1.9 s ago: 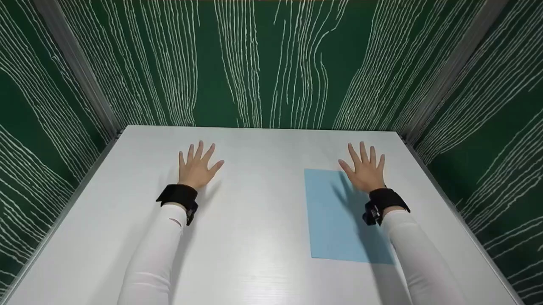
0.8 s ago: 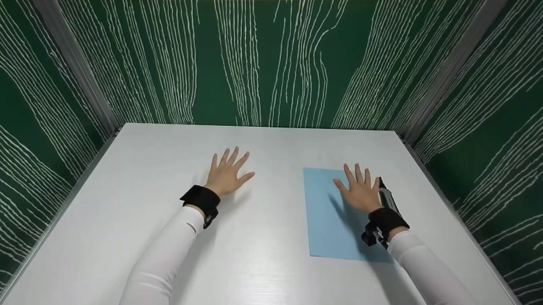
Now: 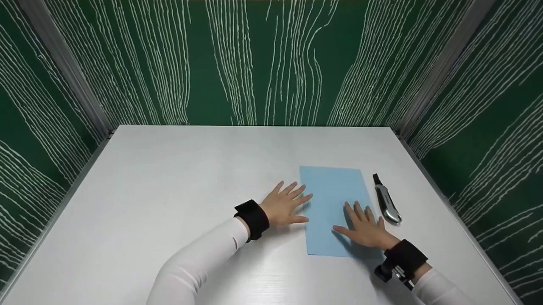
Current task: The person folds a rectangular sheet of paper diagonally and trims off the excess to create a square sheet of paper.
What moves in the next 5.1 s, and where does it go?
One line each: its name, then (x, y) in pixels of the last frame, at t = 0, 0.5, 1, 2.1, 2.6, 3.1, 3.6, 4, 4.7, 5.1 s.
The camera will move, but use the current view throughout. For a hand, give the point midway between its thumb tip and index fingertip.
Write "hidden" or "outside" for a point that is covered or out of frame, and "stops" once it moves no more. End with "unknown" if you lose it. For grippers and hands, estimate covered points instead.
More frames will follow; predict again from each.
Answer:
light blue sheet of paper: (338, 208) (338, 207) (328, 207) (284, 204) (280, 206) (279, 205) (279, 205) (280, 205) (279, 204) (278, 200)
left hand: (321, 205) (328, 217) (321, 218) (293, 219) (289, 220) (289, 222) (292, 225) stops
right hand: (351, 214) (351, 223) (344, 222) (307, 221) (304, 226) unknown

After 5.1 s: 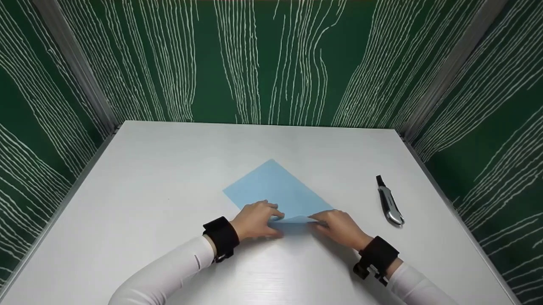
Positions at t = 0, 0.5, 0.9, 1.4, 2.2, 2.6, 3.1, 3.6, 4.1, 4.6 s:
left hand: (294, 225) (281, 220) (279, 206) (278, 198) (285, 194) (289, 194) stops
right hand: (323, 220) (337, 219) (338, 214) (333, 206) (332, 203) stops

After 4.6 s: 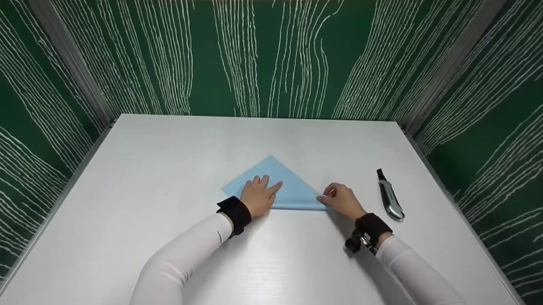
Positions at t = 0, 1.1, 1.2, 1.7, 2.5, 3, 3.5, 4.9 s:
left hand: (290, 187) (290, 187) (290, 187) (292, 191) (298, 216) stops
right hand: (332, 195) (301, 211) (301, 211) (301, 213) (299, 214) (308, 217) (329, 220) (350, 221)

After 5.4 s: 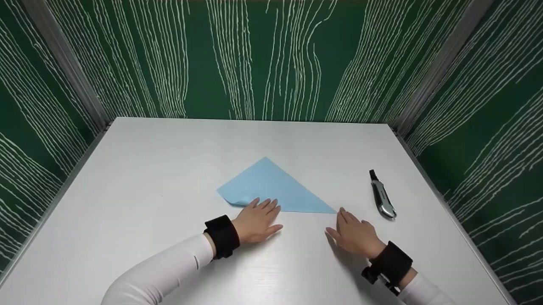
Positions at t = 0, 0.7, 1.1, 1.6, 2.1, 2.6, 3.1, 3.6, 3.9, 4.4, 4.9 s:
left hand: (291, 215) (291, 214) (291, 215) (291, 216) (300, 219) (297, 219) (287, 219) (274, 219) (270, 219) (259, 219) (254, 219)
right hand: (344, 220) (324, 216) (306, 217) stops

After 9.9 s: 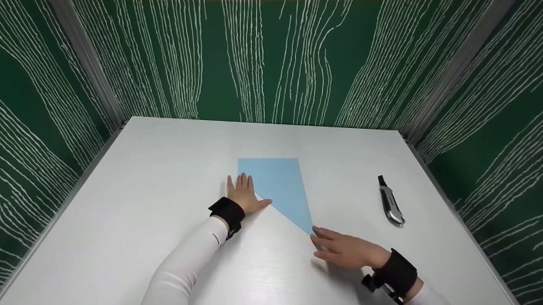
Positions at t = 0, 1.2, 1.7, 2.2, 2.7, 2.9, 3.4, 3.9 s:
right hand: (323, 242) (305, 186) (305, 186) unknown

